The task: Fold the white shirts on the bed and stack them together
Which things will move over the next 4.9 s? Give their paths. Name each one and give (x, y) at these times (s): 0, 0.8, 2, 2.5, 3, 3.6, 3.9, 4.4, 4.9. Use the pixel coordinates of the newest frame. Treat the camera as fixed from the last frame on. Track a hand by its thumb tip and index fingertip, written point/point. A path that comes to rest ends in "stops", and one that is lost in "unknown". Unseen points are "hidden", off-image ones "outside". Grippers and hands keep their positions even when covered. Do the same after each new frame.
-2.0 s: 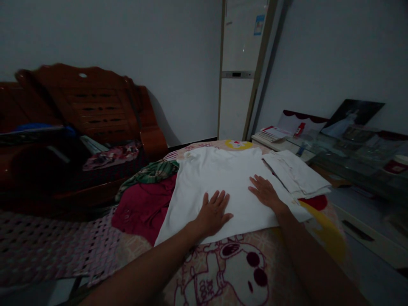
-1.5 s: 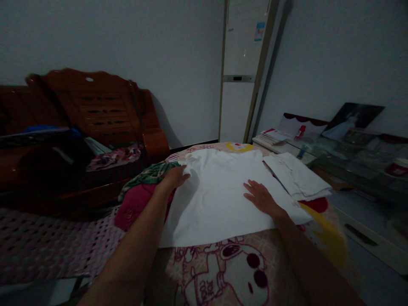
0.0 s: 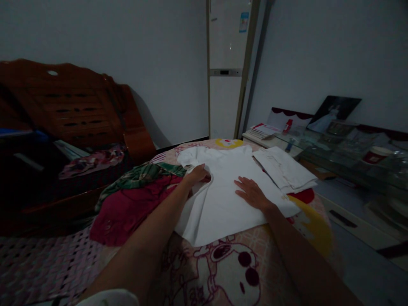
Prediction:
left hand: (209, 174)/(210, 166) (217, 188)/(221, 181) (205, 150)/(204, 144) (217, 172)/(219, 167) (216, 171)/(216, 166) (216, 170)/(215, 160) (218, 167)/(214, 155) (219, 168)/(215, 157) (219, 171)/(217, 162)
right hand: (237, 191)/(234, 182) (237, 191)/(234, 183) (237, 191)/(234, 183) (237, 190)/(233, 183) (235, 198)/(233, 200) (227, 216)/(228, 217) (229, 215)/(232, 216) (229, 217)/(233, 217) (266, 180)/(268, 184)

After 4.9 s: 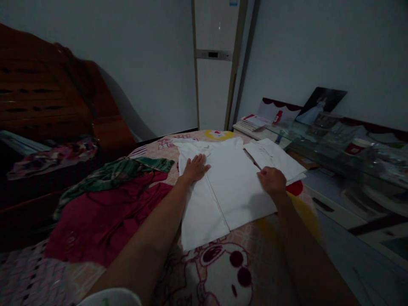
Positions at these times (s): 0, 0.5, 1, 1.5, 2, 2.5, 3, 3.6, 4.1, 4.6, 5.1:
white T-shirt: (219, 182) (220, 182) (218, 182) (212, 184) stops
left hand: (209, 166)/(205, 157) (209, 166)/(206, 157) (208, 166)/(205, 158) (227, 164)/(230, 160) (240, 160)/(240, 158) unknown
right hand: (258, 175)/(259, 178) (274, 186)/(274, 185) (242, 188)/(241, 188) (231, 201)/(228, 197) (234, 204)/(231, 198) (234, 208)/(229, 201) (236, 209)/(235, 206) (249, 197)/(255, 198) (242, 183)/(248, 189) (241, 183)/(246, 189) (241, 183)/(246, 186)

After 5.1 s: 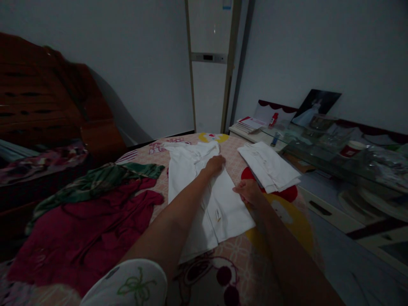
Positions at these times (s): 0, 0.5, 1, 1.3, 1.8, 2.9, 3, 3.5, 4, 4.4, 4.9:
left hand: (220, 163)/(222, 162) (217, 157)/(218, 157) (218, 157)/(218, 158) (219, 155)/(219, 157) (221, 176)/(222, 166) (207, 198)/(212, 195) (206, 198)/(212, 195) (193, 190)/(199, 186) (195, 175)/(198, 171) (195, 167)/(198, 164) (202, 165)/(201, 159)
right hand: (233, 190)/(239, 192) (234, 190)/(237, 193) (233, 191)/(236, 193) (235, 190)/(237, 193) (232, 191)/(232, 192) (221, 220)/(222, 219) (216, 222)/(220, 221) (220, 218)/(220, 222) (210, 228)/(214, 229) (212, 228)/(213, 231) (212, 225)/(216, 229)

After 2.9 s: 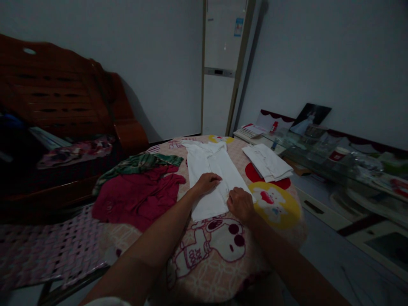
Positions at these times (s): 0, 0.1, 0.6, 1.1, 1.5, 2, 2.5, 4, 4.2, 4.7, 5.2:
left hand: (218, 182)/(222, 181) (218, 182)/(222, 181) (207, 176)/(211, 174) (208, 166)/(209, 163) (207, 160)/(209, 159) (213, 159)/(212, 154) (221, 187)/(226, 184) (225, 197)/(239, 198) (225, 197)/(241, 199) stops
right hand: (229, 198)/(230, 198) (226, 198)/(228, 199) (229, 195)/(229, 199) (221, 202)/(223, 205) (223, 202)/(223, 205) (223, 200)/(226, 203) (252, 186)/(252, 190) (252, 189)/(255, 192) (241, 188)/(236, 181) (237, 186)/(236, 178) unknown

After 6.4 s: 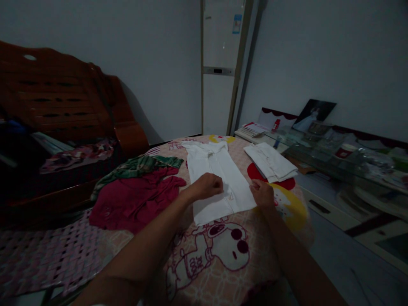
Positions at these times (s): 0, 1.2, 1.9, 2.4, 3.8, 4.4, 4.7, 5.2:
white T-shirt: (214, 175) (214, 175) (213, 163) (209, 164) (218, 185) (219, 189) stops
left hand: (220, 191)/(220, 189) (219, 210)/(223, 204) (194, 165)/(199, 159) (207, 188)/(211, 181) (225, 188)/(228, 182) (227, 193)/(230, 184) stops
right hand: (250, 185)/(248, 181) (246, 203)/(238, 200) (233, 161)/(230, 157) (235, 181)/(228, 176) (238, 177)/(239, 180) (236, 159)/(233, 159) (239, 150)/(235, 148) (232, 155)/(229, 150)

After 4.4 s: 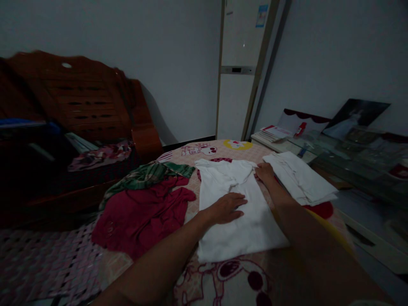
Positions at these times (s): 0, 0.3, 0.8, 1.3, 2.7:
left hand: (244, 215)/(248, 203) (244, 215)/(248, 203) (244, 215)/(249, 203) (244, 215)/(248, 203) (212, 158)/(214, 157)
right hand: (254, 170)/(251, 170) (259, 160)/(254, 157) (250, 165)/(247, 159) (268, 171)/(264, 174) (246, 173)/(243, 175)

